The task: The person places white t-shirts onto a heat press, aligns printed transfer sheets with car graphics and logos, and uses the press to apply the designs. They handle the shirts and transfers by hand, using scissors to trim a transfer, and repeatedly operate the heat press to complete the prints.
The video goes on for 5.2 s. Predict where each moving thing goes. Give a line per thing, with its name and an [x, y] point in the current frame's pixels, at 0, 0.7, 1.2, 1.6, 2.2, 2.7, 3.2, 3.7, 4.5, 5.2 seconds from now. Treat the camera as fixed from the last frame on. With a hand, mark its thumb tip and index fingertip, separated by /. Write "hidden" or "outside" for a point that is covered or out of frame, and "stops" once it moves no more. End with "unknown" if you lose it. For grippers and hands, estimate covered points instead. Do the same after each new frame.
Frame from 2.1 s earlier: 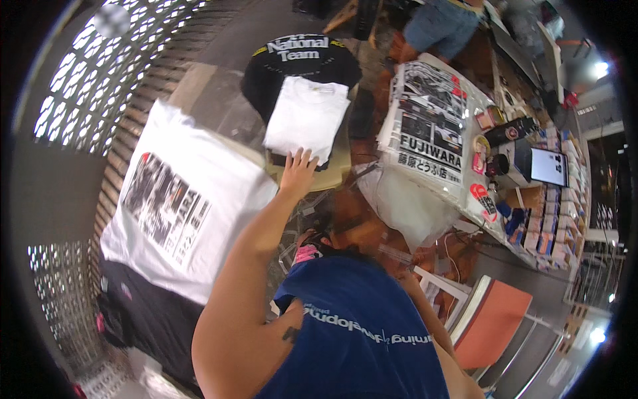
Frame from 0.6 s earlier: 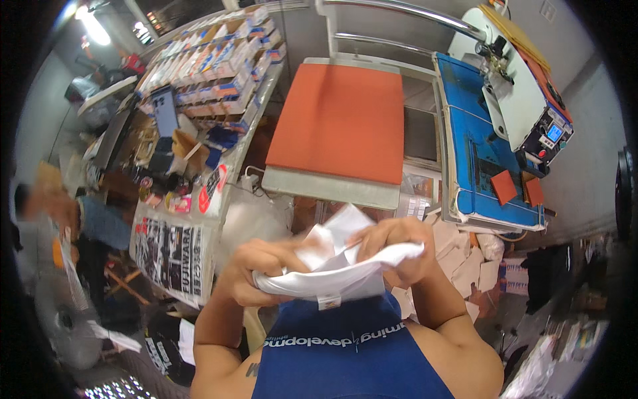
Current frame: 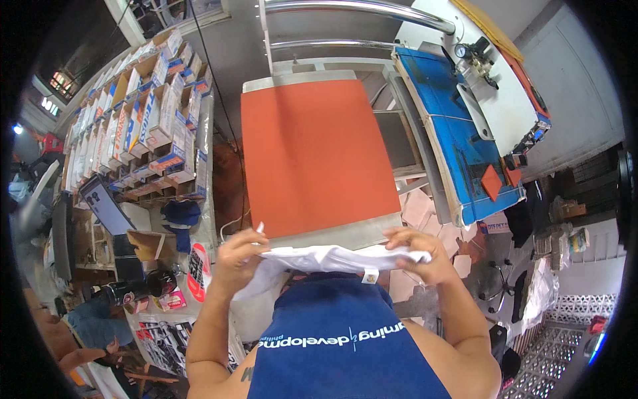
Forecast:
white t-shirt: [329, 260] [332, 253] [328, 267] [339, 263] [330, 117] [311, 153] [311, 170] [313, 170] [312, 180] [315, 163]
left hand: [263, 255]/[265, 251] [193, 249]/[173, 245] [171, 296]/[161, 290] [149, 259]/[151, 253] [147, 70]/[143, 71] [203, 86]/[204, 88] [254, 203]/[245, 190] [217, 253]/[224, 244] [221, 248]/[227, 244] [250, 151]/[250, 147]
right hand: [398, 263]/[407, 260] [486, 239]/[491, 224] [499, 210]/[501, 205] [499, 203]/[498, 196] [467, 40]/[465, 37] [382, 57]/[385, 58] [374, 180]/[383, 161] [421, 207]/[411, 203] [427, 209]/[416, 207] [373, 133]/[378, 128]

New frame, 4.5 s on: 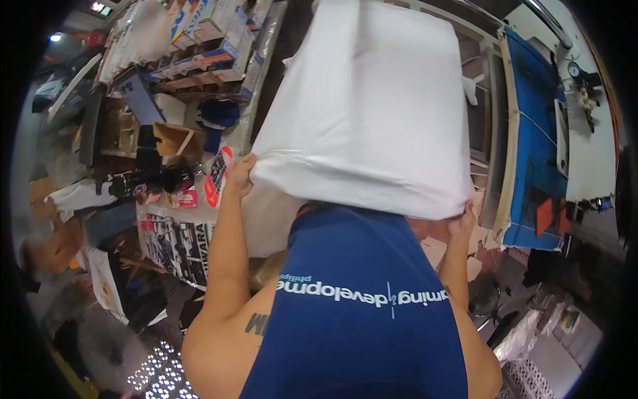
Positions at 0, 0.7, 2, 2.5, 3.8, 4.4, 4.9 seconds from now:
white t-shirt: [369, 115] [377, 103] [372, 103] [371, 108] [373, 107] [372, 110] [377, 102]
left hand: [250, 154]/[258, 151] [311, 63]/[312, 59] [270, 28]/[278, 28] [279, 31]/[281, 31] [285, 153]/[291, 152] [245, 153]/[257, 149] [284, 128]/[287, 126]
right hand: [472, 198]/[462, 189] [452, 94]/[459, 92] [480, 82]/[468, 77] [480, 80]/[474, 81] [451, 189]/[440, 183] [475, 202]/[466, 193] [449, 163]/[445, 164]

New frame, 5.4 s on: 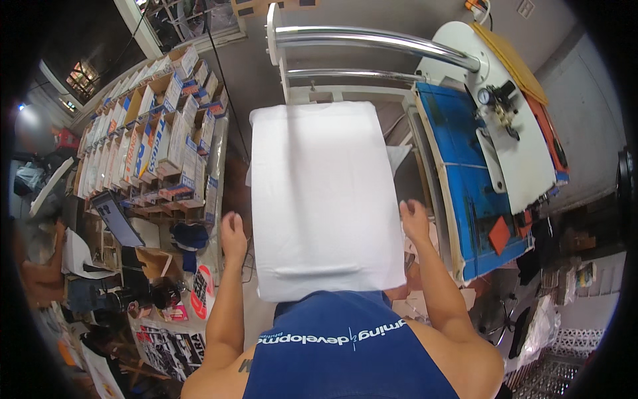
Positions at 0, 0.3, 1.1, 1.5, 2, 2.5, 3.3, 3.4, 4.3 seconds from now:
Initial D logo transfer sheet: [201, 291] [201, 291] [201, 291] [201, 291] [201, 291] [204, 285] [327, 267] [345, 247] [305, 260]
black-handled scissors: hidden hidden hidden hidden hidden hidden [563, 152] [563, 152] [549, 132]
left hand: [238, 214]/[235, 212] [301, 145]/[303, 138] [246, 143]/[265, 147] [235, 168]/[244, 173] [225, 292]/[224, 289] [201, 296]/[191, 293] [282, 265]/[286, 240] [311, 267]/[315, 228] [328, 251]/[333, 248]
right hand: [399, 205]/[404, 201] [335, 149]/[341, 135] [398, 137]/[378, 143] [391, 160]/[389, 165] [327, 219]/[323, 201] [320, 225]/[317, 203] [342, 252]/[342, 245] [359, 239]/[359, 231] [557, 136]/[558, 122]

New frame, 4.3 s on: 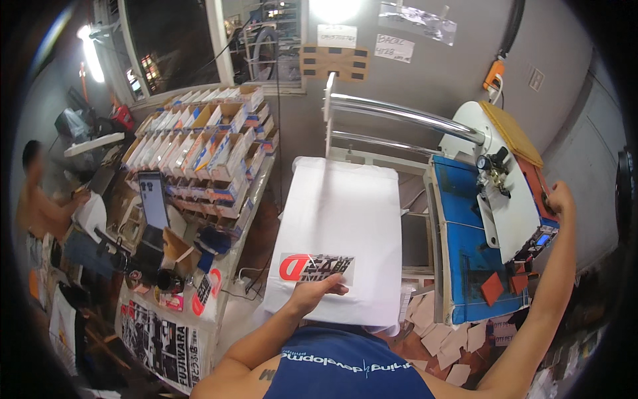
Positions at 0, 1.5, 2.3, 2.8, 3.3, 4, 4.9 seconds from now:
Initial D logo transfer sheet: [315, 269] [289, 203] [297, 205] [306, 213] [308, 213] [338, 262] [327, 246]
black-handled scissors: [547, 195] [337, 260] [343, 265] [353, 257] [355, 256] [398, 231] [530, 177]
left hand: [335, 271]/[340, 272] [304, 204]/[309, 187] [317, 205]/[322, 189] [333, 213]/[336, 205] [337, 215]/[339, 208] [310, 304]/[319, 300] [319, 242]/[319, 243]
right hand: [554, 196]/[555, 183] [319, 294]/[327, 264] [321, 289]/[333, 264] [330, 277]/[342, 258] [332, 278]/[344, 260] [358, 252]/[372, 229] [527, 194]/[529, 180]

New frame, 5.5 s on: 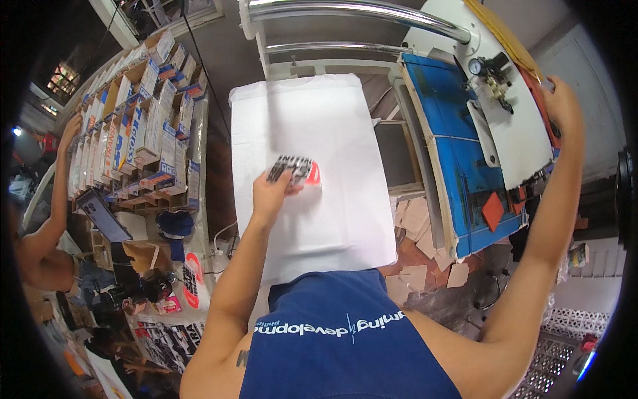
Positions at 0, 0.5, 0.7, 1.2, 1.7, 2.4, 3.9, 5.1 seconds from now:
Initial D logo transfer sheet: [295, 173] [296, 124] [296, 124] [298, 124] [306, 125] stops
left hand: [288, 171]/[292, 171] [257, 111]/[252, 98] [259, 100]/[256, 99] [285, 153]/[278, 138] [293, 157]/[286, 136] [291, 154]/[280, 135] [283, 134]/[282, 120] [282, 156]/[279, 140]
right hand: [546, 84]/[550, 76] [328, 116]/[330, 109] [331, 95]/[340, 88] [315, 140]/[320, 120] [323, 147]/[329, 130] stops

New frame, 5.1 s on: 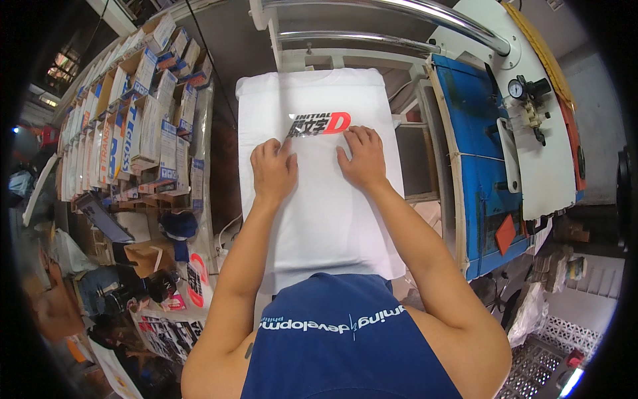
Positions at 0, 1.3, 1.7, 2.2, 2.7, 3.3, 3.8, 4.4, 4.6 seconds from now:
left hand: [294, 159]/[291, 142] [292, 159]/[288, 141] [292, 157]/[288, 139] [241, 161]/[262, 168] [185, 153]/[205, 141] [177, 154]/[189, 143] [181, 149]/[192, 138] [180, 149]/[187, 141] [182, 144]/[192, 135]
right hand: [343, 149]/[348, 133] [342, 151]/[348, 134] [343, 146]/[348, 133] [402, 142]/[375, 151] [437, 139]/[416, 134] [434, 128]/[423, 118] [437, 129]/[427, 118] [436, 127]/[426, 117] [433, 125]/[422, 114]

